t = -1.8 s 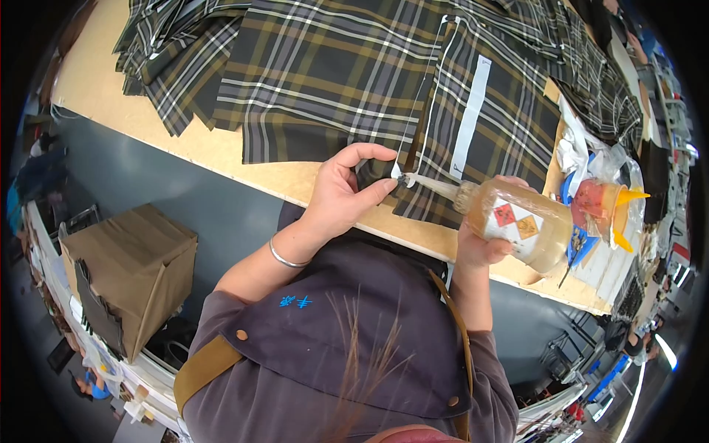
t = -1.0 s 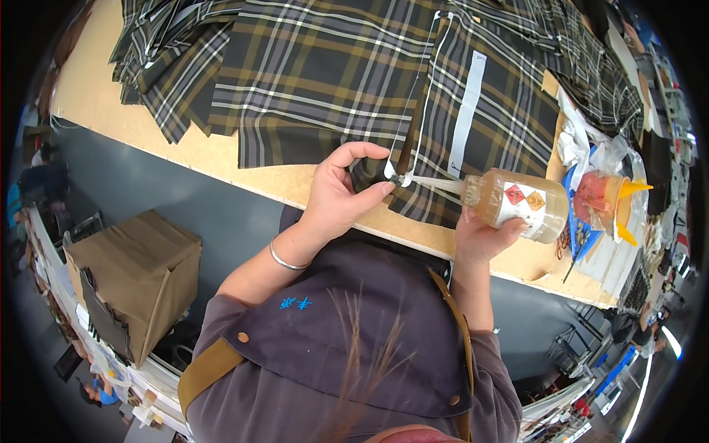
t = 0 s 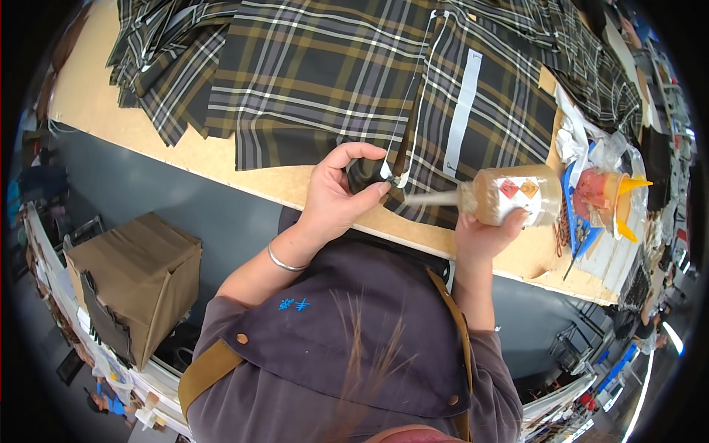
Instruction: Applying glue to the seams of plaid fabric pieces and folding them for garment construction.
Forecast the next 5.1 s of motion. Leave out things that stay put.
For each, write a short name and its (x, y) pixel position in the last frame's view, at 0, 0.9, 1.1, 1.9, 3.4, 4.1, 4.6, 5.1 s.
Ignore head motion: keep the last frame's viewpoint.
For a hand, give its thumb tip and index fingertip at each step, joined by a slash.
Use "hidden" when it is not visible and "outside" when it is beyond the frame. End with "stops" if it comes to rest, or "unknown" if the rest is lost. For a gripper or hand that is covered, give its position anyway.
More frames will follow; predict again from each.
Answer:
clear glue squeeze bottle: (507, 197) (478, 5) (614, 125) (521, 168) (522, 199) (516, 181) (516, 180) (545, 243)
plaid fabric piece with pale blue strip: (388, 94) (414, 128) (367, 35) (414, 69) (405, 84) (407, 86) (410, 89) (413, 92)
left hand: (385, 187)/(381, 153) (283, 159)/(306, 138) (253, 9)/outside (376, 142)/(385, 120) (400, 170)/(403, 145) (391, 168)/(395, 144) unknown
right hand: (535, 207)/(507, 172) outside (628, 135)/(596, 76) (549, 171)/(509, 147) (514, 222)/(515, 158) (529, 196)/(508, 163) (531, 193)/(509, 161) (535, 258)/(557, 239)

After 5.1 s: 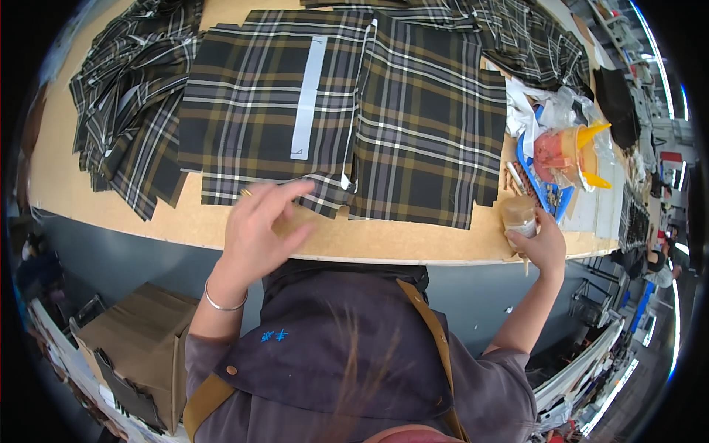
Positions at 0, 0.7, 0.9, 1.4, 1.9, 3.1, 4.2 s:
clear glue squeeze bottle: (518, 219) (534, 221) stops
plaid fabric piece with pale blue strip: (346, 116) (331, 115) (356, 122) outside outside stops
plaid fabric piece with pale blue strip: (135, 133) (135, 133) (135, 133) (135, 133) (135, 133) (351, 176) (370, 168)
left hand: (306, 236)/(312, 199) (349, 198)/(366, 177) (362, 205)/(381, 196) (284, 141)/(287, 130) (273, 138)/(272, 121) (188, 117)/(170, 101) (353, 241)/(356, 234)
right hand: (513, 237)/(532, 212) (394, 172)/(396, 151) (448, 152)/(424, 141) unknown

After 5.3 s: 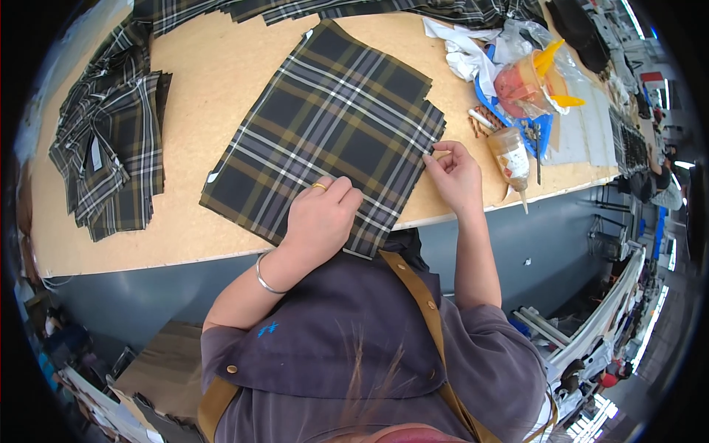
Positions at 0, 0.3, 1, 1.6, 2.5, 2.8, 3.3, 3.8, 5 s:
plaid fabric piece with pale blue strip: (323, 138) (333, 134) (335, 133) (383, 111) (293, 120) (277, 145) (277, 144) (276, 146) (283, 145)
left hand: (353, 209)/(356, 199) (366, 201)/(366, 196) (332, 156)/(333, 161) (316, 180)/(256, 115) (231, 219)/(245, 192) (264, 226)/(267, 194) (305, 216)/(297, 193) (304, 212)/(298, 192) (313, 213)/(311, 207)
right hand: (427, 160)/(435, 152) (428, 161)/(438, 153) (419, 161)/(431, 136) (544, 0)/outside (438, 96)/(442, 69) (375, 138)/(370, 118) (325, 207)/(317, 185) (323, 208)/(324, 190) (334, 193)/(321, 184)

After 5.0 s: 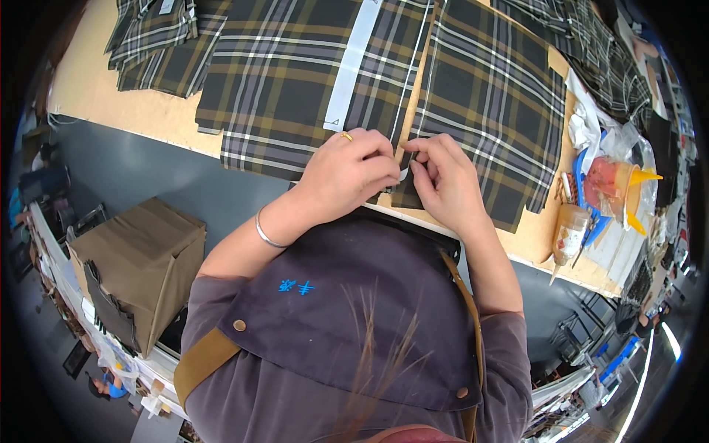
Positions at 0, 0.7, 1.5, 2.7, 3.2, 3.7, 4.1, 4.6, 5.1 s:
left hand: (387, 177)/(391, 171) (376, 160)/(388, 154) (374, 174)/(388, 167) (369, 184)/(386, 177) (362, 185)/(387, 176) (355, 181)/(383, 175) (361, 180)/(376, 177) (385, 174)/(381, 166) (385, 177)/(382, 167)
right hand: (417, 169)/(411, 154) (401, 181)/(408, 171) (404, 183)/(408, 178) (409, 188)/(405, 179) (411, 194)/(405, 186) (415, 195)/(407, 182) (417, 199)/(405, 184) (412, 195)/(410, 188) (405, 183)/(418, 186)

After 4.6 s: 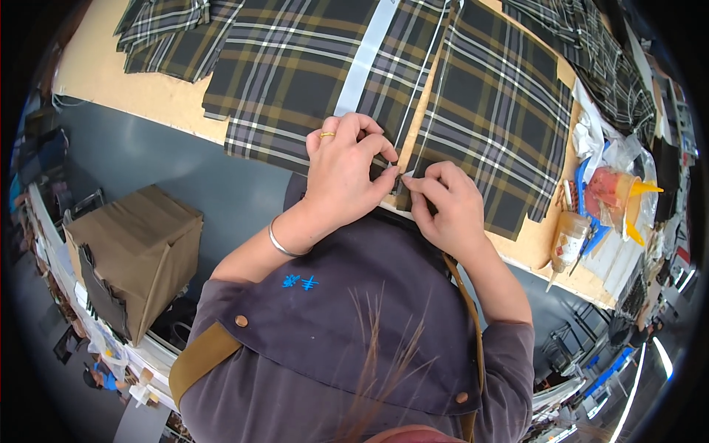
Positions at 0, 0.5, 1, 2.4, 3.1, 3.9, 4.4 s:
plaid fabric piece with pale blue strip: (401, 94) (401, 101) (401, 98) (403, 87) (410, 72) (405, 77) (407, 80)
left hand: (389, 170)/(386, 161) (389, 173)/(387, 162) (386, 175)/(386, 165) (329, 148)/(338, 144) (352, 142)/(358, 127) (393, 145)/(395, 138) (399, 152)/(398, 141)
right hand: (416, 192)/(413, 186) (408, 180)/(422, 184) (414, 187)/(427, 189) outside (471, 153)/(484, 137) (413, 152)/(416, 143) (423, 153)/(422, 143)

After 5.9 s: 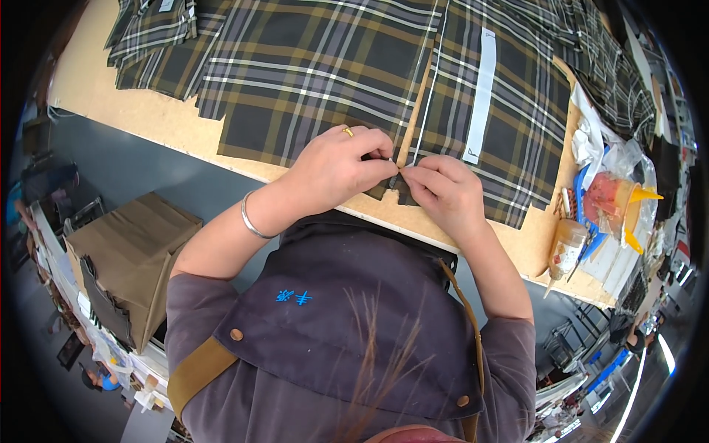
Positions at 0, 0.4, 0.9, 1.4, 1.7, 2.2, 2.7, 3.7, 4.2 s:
clear glue squeeze bottle: (566, 248) (566, 248) (566, 248) (566, 248) (566, 248) (566, 248) (566, 248) (609, 256) (541, 190)
left hand: (376, 176)/(389, 169) (381, 173)/(396, 165) (367, 178)/(387, 171) (365, 177)/(390, 169) (361, 178)/(389, 173) (359, 176)/(388, 170) (346, 201)/(361, 182) (397, 177)/(394, 142) (401, 192)/(405, 155)
right hand: (411, 179)/(411, 171) (410, 186)/(409, 179) (411, 184)/(411, 174) (409, 184)/(410, 178) (410, 183)/(413, 179) (410, 180)/(420, 186) (413, 196)/(417, 183) (594, 258)/(602, 258) (563, 217)/(548, 162)

